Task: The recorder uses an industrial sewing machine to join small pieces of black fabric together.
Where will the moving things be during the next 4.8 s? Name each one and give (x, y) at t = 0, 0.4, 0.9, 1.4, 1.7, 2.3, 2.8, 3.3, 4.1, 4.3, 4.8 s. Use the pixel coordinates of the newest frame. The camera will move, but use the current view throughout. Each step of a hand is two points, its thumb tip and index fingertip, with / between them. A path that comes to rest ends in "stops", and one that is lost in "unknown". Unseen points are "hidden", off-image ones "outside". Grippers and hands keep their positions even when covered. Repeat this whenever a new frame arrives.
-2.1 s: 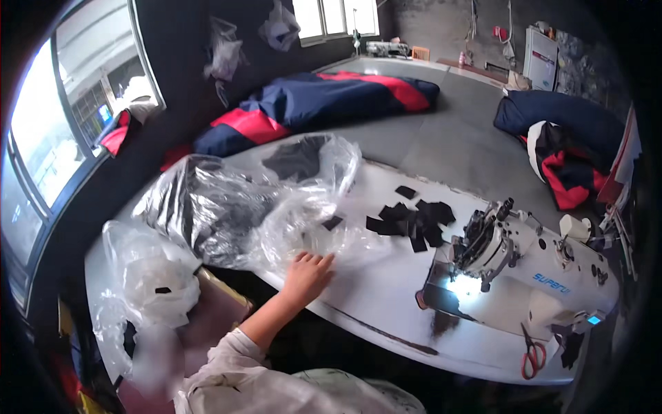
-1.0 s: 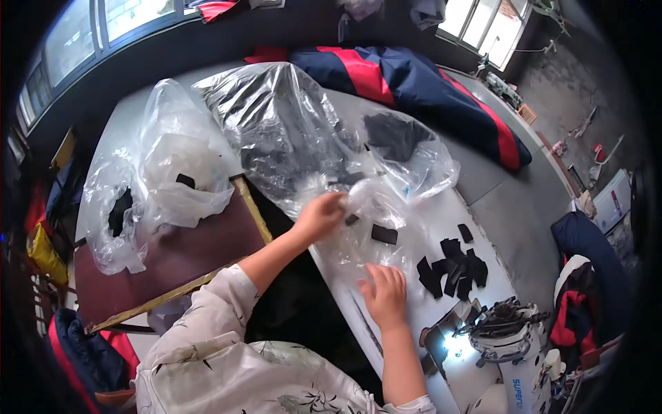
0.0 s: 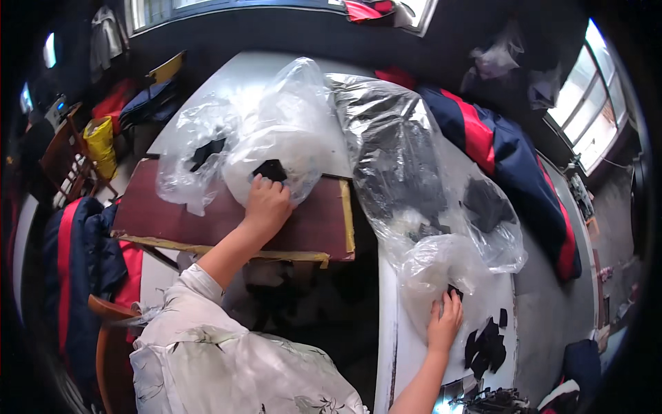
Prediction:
large clear bag with white roll: (440, 277) (440, 276) (437, 277) (437, 277) (437, 277) (437, 277) (437, 277) (440, 283) (483, 306) (483, 306) (450, 288)
small bagged roll with blue label: (274, 164) (274, 164) (274, 164) (274, 164) (315, 197) (305, 193) (310, 180) (274, 154) (283, 161) stops
clear plastic bag for black strips: (490, 219) (490, 219) (490, 219) (490, 219) (490, 219) (490, 219) (490, 219) (490, 219) (496, 220) (493, 233) (477, 239)
bunch of black fabric strips: (486, 205) (486, 205) (486, 205) (486, 205) (486, 205) (486, 205) (486, 205) (486, 205) (491, 211) (490, 216) (471, 224)
small black fabric patch: (270, 170) (255, 166) (306, 216) (384, 287) (359, 253) (297, 197) (295, 172) (268, 151) (279, 163) stops
left hand: (291, 203)/(284, 195) (276, 179)/(279, 164) (332, 244)/(342, 236) (281, 159)/(269, 131) (303, 166)/(297, 151) (279, 165)/(264, 142) (305, 220)/(318, 200) (283, 176)/(284, 166) (515, 232)/(518, 229) (514, 256)/(510, 255) (500, 193)/(491, 190)
right hand: (435, 305)/(445, 294) (438, 308)/(449, 297) (421, 308)/(421, 300) (406, 285)/(401, 284) (380, 261)/(381, 253) (314, 235)/(310, 210) (320, 247)/(319, 233) (396, 297)/(415, 285) (425, 301)/(442, 291) (467, 303)/(487, 299) (451, 303)/(474, 298)

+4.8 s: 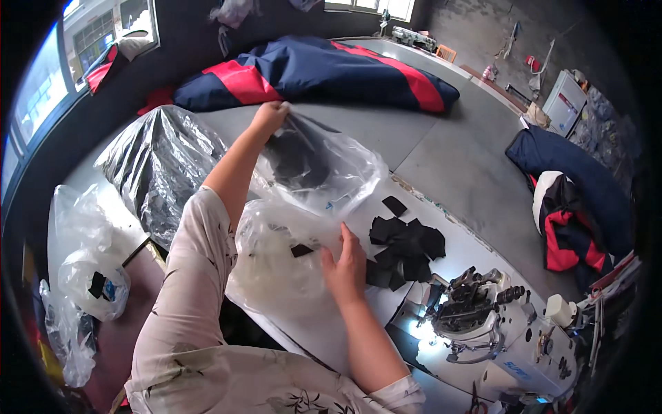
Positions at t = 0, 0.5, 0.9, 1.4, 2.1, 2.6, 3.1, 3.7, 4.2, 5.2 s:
large clear bag with white roll: (284, 257) (271, 257) (274, 258) (267, 260) (294, 265) stops
clear plastic bag for black strips: (319, 166) (321, 168) (327, 141) (281, 150) (255, 160) (258, 138) (259, 144) stops
bunch of black fabric strips: (298, 160) (324, 179) (330, 161) (320, 177) (341, 185) (341, 185) (346, 176) (346, 185) stops
small stack of black fabric patches: hidden hidden hidden hidden (385, 269) (373, 295) (390, 312) (414, 346) (465, 374) (473, 365)
left hand: (298, 112)/(290, 116) (318, 143)/(299, 138) (327, 57)/(326, 60) (246, 77)/(239, 72) (307, 201)/(309, 171) (288, 191)/(305, 167) (358, 200)/(356, 172) (401, 356)/(421, 326) (467, 374)/(475, 344) (379, 379)/(393, 370)
right hand: (329, 250)/(347, 226) (327, 249)/(336, 234) (325, 247)/(333, 232) (335, 241)/(340, 228) (347, 268)/(348, 252) (385, 317)/(387, 307) (401, 320)/(404, 313) (422, 350)/(419, 344) (465, 389)/(470, 379) (403, 378)/(408, 373)

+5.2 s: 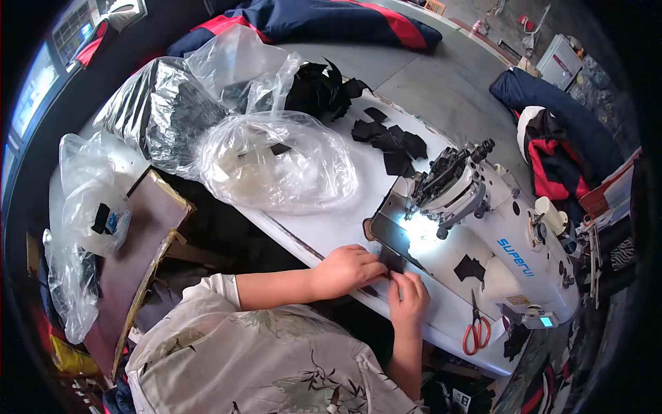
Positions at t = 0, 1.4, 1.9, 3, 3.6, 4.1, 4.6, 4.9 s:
small black fabric patch: hidden (418, 271) (397, 270) hidden hidden hidden hidden hidden
long black fabric strip: (391, 261) (382, 243) stops
left hand: (371, 279)/(383, 267) (369, 277)/(385, 270) (372, 279)/(380, 268) (372, 272)/(384, 262) (381, 241)/(384, 220) (380, 259)/(384, 218) unknown
right hand: (396, 280)/(399, 273) (411, 285)/(415, 275) (394, 284)/(404, 269) (390, 280)/(396, 265) (388, 283)/(392, 268) (388, 283)/(393, 268) (386, 283)/(392, 269) (391, 281)/(395, 267)

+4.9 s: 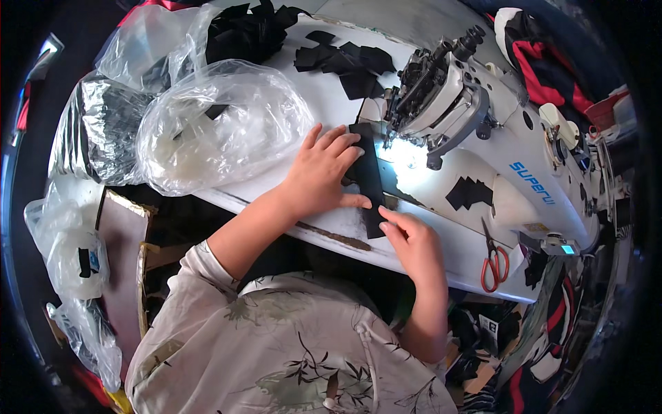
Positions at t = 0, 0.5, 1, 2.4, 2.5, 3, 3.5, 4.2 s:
long black fabric strip: (368, 180) (366, 181) (367, 179) (347, 206) (351, 208) (389, 272) (383, 264) (387, 254)
left hand: (364, 202)/(356, 151) (363, 205)/(355, 150) (365, 204)/(355, 149) (335, 244)/(346, 239) (337, 244)/(346, 240) (382, 271)/(392, 265) (380, 262)/(391, 255) (379, 258)/(391, 244)
right hand: (385, 225)/(385, 207) (385, 226)/(382, 208) (384, 225)/(383, 207) (362, 264)/(366, 251) (363, 265)/(367, 253) (410, 260)/(408, 252) (404, 259)/(407, 249) (401, 250)/(406, 239)

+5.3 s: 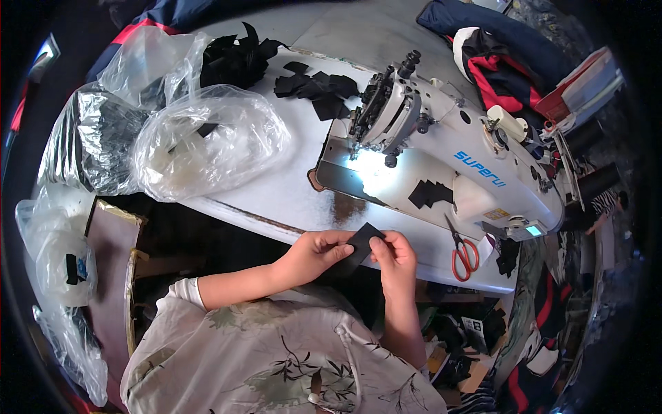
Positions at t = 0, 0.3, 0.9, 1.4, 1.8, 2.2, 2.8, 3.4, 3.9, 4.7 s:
long black fabric strip: (356, 248) (362, 247) (371, 261) (374, 252) (397, 250) (390, 253) (326, 201) (347, 217) (358, 222) (353, 218)
left hand: (352, 251)/(362, 241) (352, 250)/(361, 241) (367, 253)/(371, 250) (375, 246)/(377, 240) (396, 245)/(400, 242) (390, 251)/(396, 247) (344, 238)/(363, 237) (342, 228)/(352, 220) (342, 232)/(354, 209) (308, 198)/(306, 189)
right hand: (371, 239)/(373, 235) (376, 242)/(374, 238) (386, 255)/(388, 251) (395, 256)/(409, 243) (420, 259)/(435, 239) (411, 254)/(421, 241) (386, 242)/(390, 232) (371, 240)/(375, 231) (391, 235)/(392, 227) (405, 250)/(413, 241)

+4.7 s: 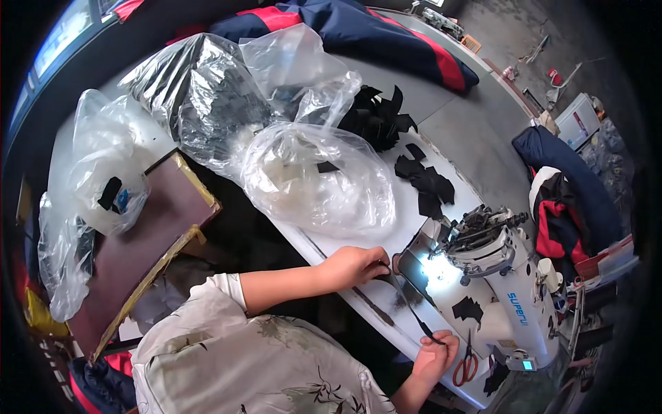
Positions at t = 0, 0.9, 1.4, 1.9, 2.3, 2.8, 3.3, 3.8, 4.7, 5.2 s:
long black fabric strip: (409, 305) (411, 247) (412, 243) (430, 234) (433, 238) (435, 235) (432, 242) (424, 257) hidden hidden
left hand: (382, 273)/(383, 264) (394, 287)/(404, 276) (390, 281)/(409, 275) (403, 270)/(415, 267) (407, 266)/(415, 264) (409, 263)/(417, 260) (404, 268)/(413, 264) (401, 260)/(416, 260) (473, 347)/(495, 355) (514, 344)/(527, 349)
right hand: (433, 346)/(442, 341) (408, 292)/(412, 288) (416, 292)/(417, 285) (419, 287)/(421, 279) (419, 284)/(421, 276) (417, 280)/(420, 273) (413, 283)/(417, 276) (412, 284)/(421, 272) (511, 348)/(515, 356) (514, 337)/(513, 349)

